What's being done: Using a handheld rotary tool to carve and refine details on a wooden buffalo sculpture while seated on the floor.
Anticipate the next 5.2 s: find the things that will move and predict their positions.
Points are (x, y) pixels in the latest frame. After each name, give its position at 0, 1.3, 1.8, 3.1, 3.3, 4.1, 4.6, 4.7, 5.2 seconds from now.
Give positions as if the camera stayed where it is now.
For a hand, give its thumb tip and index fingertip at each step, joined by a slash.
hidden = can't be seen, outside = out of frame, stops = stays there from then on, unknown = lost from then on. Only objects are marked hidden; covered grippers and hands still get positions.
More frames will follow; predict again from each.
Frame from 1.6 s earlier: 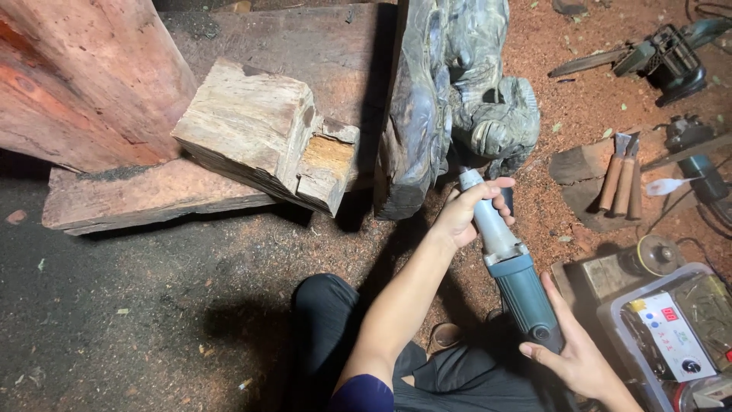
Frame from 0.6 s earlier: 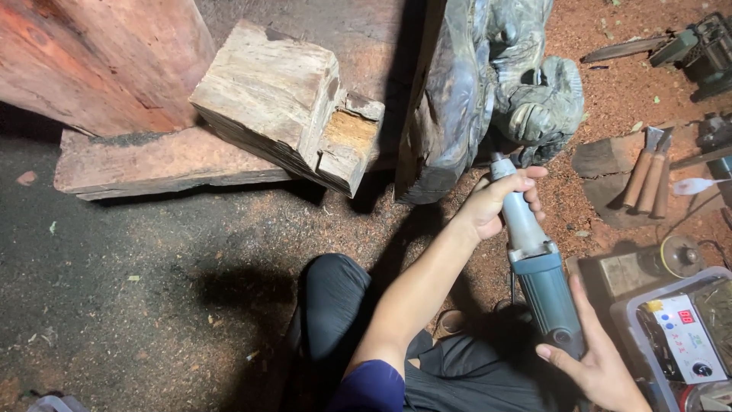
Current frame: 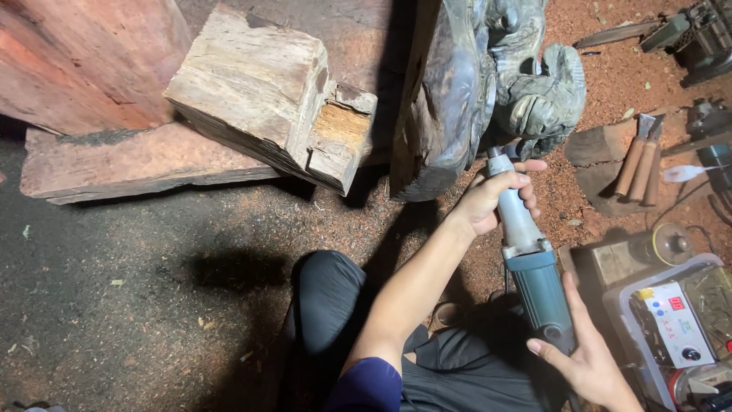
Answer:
teal and silver rotary grinder: (527, 255) (530, 252) (526, 253) (533, 292) (529, 306) (512, 262) (513, 260) (511, 260) (512, 254)
left hand: (522, 182)/(543, 165) (520, 178)/(542, 165) (522, 178)/(545, 158) (536, 223)/(560, 204) (541, 238)/(560, 223) (525, 198)/(536, 159) (527, 198)/(537, 160) (523, 196)/(536, 162) (519, 190)/(534, 163)
right hand: (532, 349)/(565, 277) (536, 345)/(571, 272) (530, 346)/(569, 278) (533, 379)/(572, 312) (524, 391)/(564, 312) (502, 339)/(547, 271) (502, 337)/(547, 270) (503, 338)/(546, 267) (511, 337)/(548, 261)

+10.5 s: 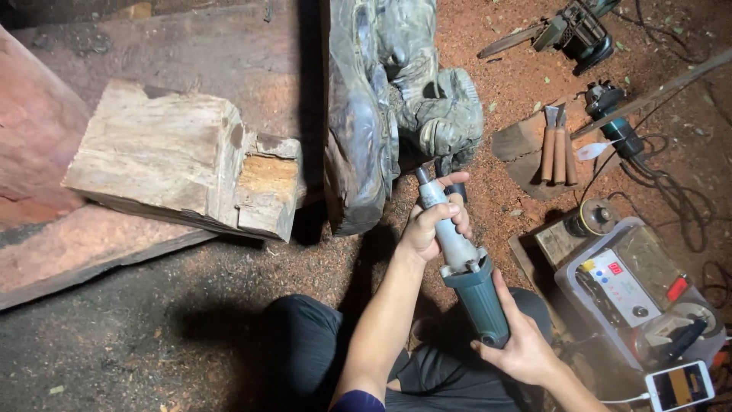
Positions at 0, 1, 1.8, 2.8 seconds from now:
teal and silver rotary grinder: (465, 265) (468, 275) (463, 270) (447, 315)
left hand: (452, 211)/(464, 174) (458, 218)/(462, 163) (455, 213)/(460, 164) (496, 257)/(493, 242)
right hand: (479, 349)/(497, 270) (476, 352)/(506, 278) (470, 349)/(502, 275) (418, 377)/(420, 324)

